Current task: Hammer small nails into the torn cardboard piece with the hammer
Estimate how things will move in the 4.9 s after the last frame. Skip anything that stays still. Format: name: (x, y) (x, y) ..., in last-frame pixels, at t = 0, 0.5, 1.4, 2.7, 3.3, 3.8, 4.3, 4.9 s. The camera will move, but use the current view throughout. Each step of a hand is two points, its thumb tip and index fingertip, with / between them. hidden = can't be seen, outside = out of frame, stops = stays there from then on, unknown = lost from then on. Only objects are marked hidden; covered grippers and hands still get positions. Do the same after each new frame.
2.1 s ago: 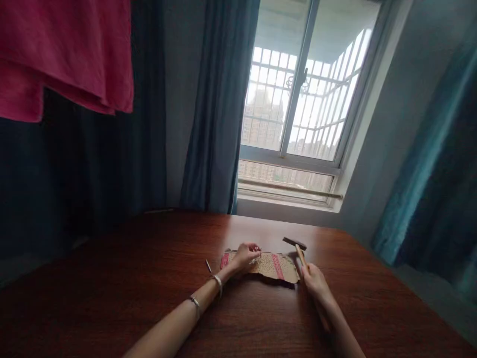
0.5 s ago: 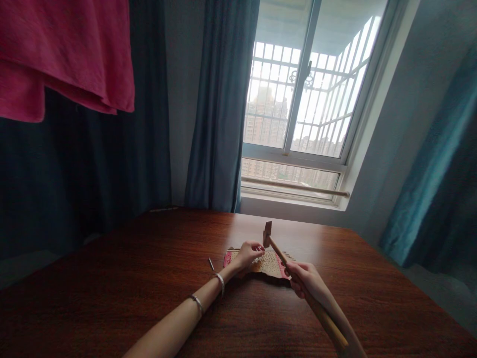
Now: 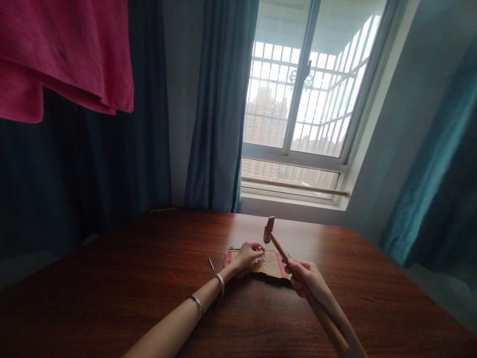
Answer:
wooden-handled hammer: (288, 263) (286, 263) (284, 264) (281, 266) (302, 263) (314, 267) stops
left hand: (264, 252)/(265, 252) (264, 252)/(265, 252) (264, 251)/(264, 252) (264, 252)/(264, 254) (265, 252)/(264, 244) (255, 231)/(257, 232) unknown
right hand: (290, 259)/(289, 272) (287, 260)/(288, 275) (284, 261)/(284, 274) (282, 262)/(284, 277) (296, 264)/(293, 263) (313, 271)/(309, 268) (312, 274)/(308, 270) (312, 274)/(313, 270)

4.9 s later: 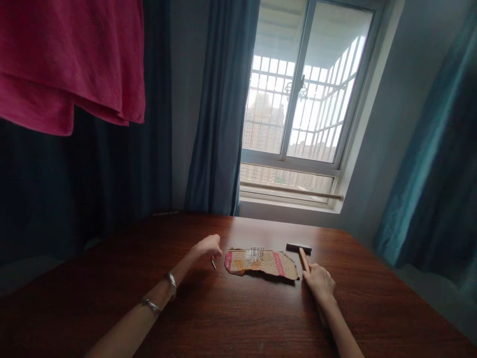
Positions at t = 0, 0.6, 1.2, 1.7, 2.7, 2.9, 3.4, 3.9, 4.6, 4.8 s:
small metal nail: (213, 263) (211, 265) (244, 251) (263, 267) (265, 250) stops
left hand: (221, 256)/(217, 257) (211, 266)/(208, 262) (243, 255)/(242, 258) (265, 272)/(263, 275) (254, 230)/(257, 236) (254, 231)/(258, 237) (261, 239)/(263, 242) (265, 250)/(265, 249) stops
right hand: (307, 272)/(307, 268) (306, 272)/(307, 271) (279, 263)/(275, 261) (265, 270)/(261, 270) (268, 246)/(265, 249) (267, 247)/(264, 249) (266, 251)/(263, 253) (266, 253)/(263, 254) (296, 253)/(295, 248) (303, 265)/(306, 265)

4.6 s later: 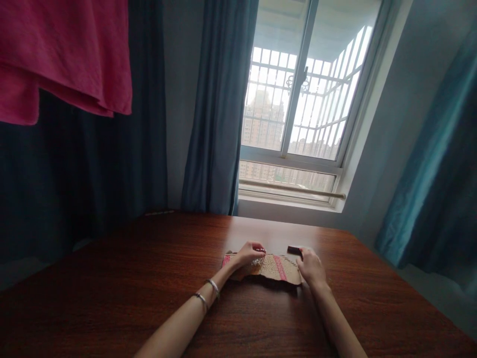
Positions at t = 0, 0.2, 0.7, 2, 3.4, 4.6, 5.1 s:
wooden-handled hammer: (309, 271) (309, 271) (307, 263) (291, 266) (287, 266) (285, 266) (294, 265)
right hand: (298, 257)/(298, 252) (307, 270)/(309, 269) (302, 258)/(302, 262) (290, 260)/(290, 271) (287, 260)/(286, 271) (284, 262)/(283, 271) (292, 260)/(292, 267)

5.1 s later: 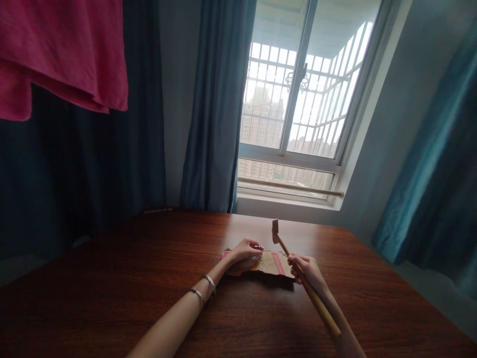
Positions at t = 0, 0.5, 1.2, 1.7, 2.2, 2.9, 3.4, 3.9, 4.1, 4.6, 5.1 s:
wooden-handled hammer: (292, 262) (301, 264) (305, 270) stops
left hand: (261, 253)/(263, 251) (254, 240)/(257, 239) (249, 274)/(249, 253) (249, 275)/(249, 253) (250, 275)/(251, 253) (248, 275)/(249, 250) (247, 272)/(253, 250) (248, 276)/(254, 251) (246, 276)/(253, 252) (252, 255)/(252, 252) (253, 254)/(253, 253)
right hand: (290, 256)/(289, 263) (299, 264)/(296, 260) (305, 269)/(301, 266) (305, 270)/(303, 271) (275, 258)/(274, 246) (268, 261)/(267, 250) (267, 258)/(263, 251) (268, 255)/(261, 254) (270, 256)/(262, 253) (270, 254)/(265, 252) (273, 249)/(268, 245)

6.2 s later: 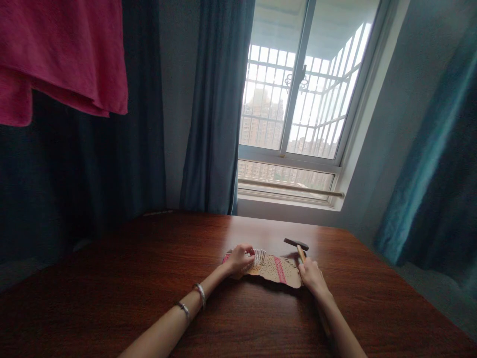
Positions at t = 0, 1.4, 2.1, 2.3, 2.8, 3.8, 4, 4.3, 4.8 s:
wooden-handled hammer: (306, 267) hidden (277, 267) (277, 266) (299, 256) (309, 268) stops
left hand: (254, 256)/(254, 257) (254, 257)/(255, 256) (254, 257)/(254, 257) (254, 257)/(255, 257) (255, 261)/(254, 255) (253, 280)/(256, 254) stops

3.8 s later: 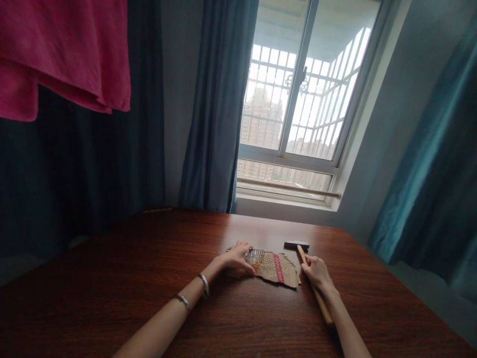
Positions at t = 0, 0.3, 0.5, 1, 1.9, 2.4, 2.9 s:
torn cardboard piece with red print: (262, 266) (263, 266) (263, 265) (261, 263) (259, 266) (306, 251) (341, 284)
left hand: (253, 276)/(255, 252) (253, 277)/(255, 252) (253, 276)/(255, 252) (255, 276)/(255, 249) (243, 246)/(247, 240) (228, 228)/(231, 234) (232, 234)/(232, 240)
right hand: (305, 264)/(302, 260) (305, 265)/(303, 264) (299, 259)/(298, 251) (272, 262)/(268, 250) (273, 257)/(267, 253) (316, 250)/(312, 245) (361, 285)/(359, 284)

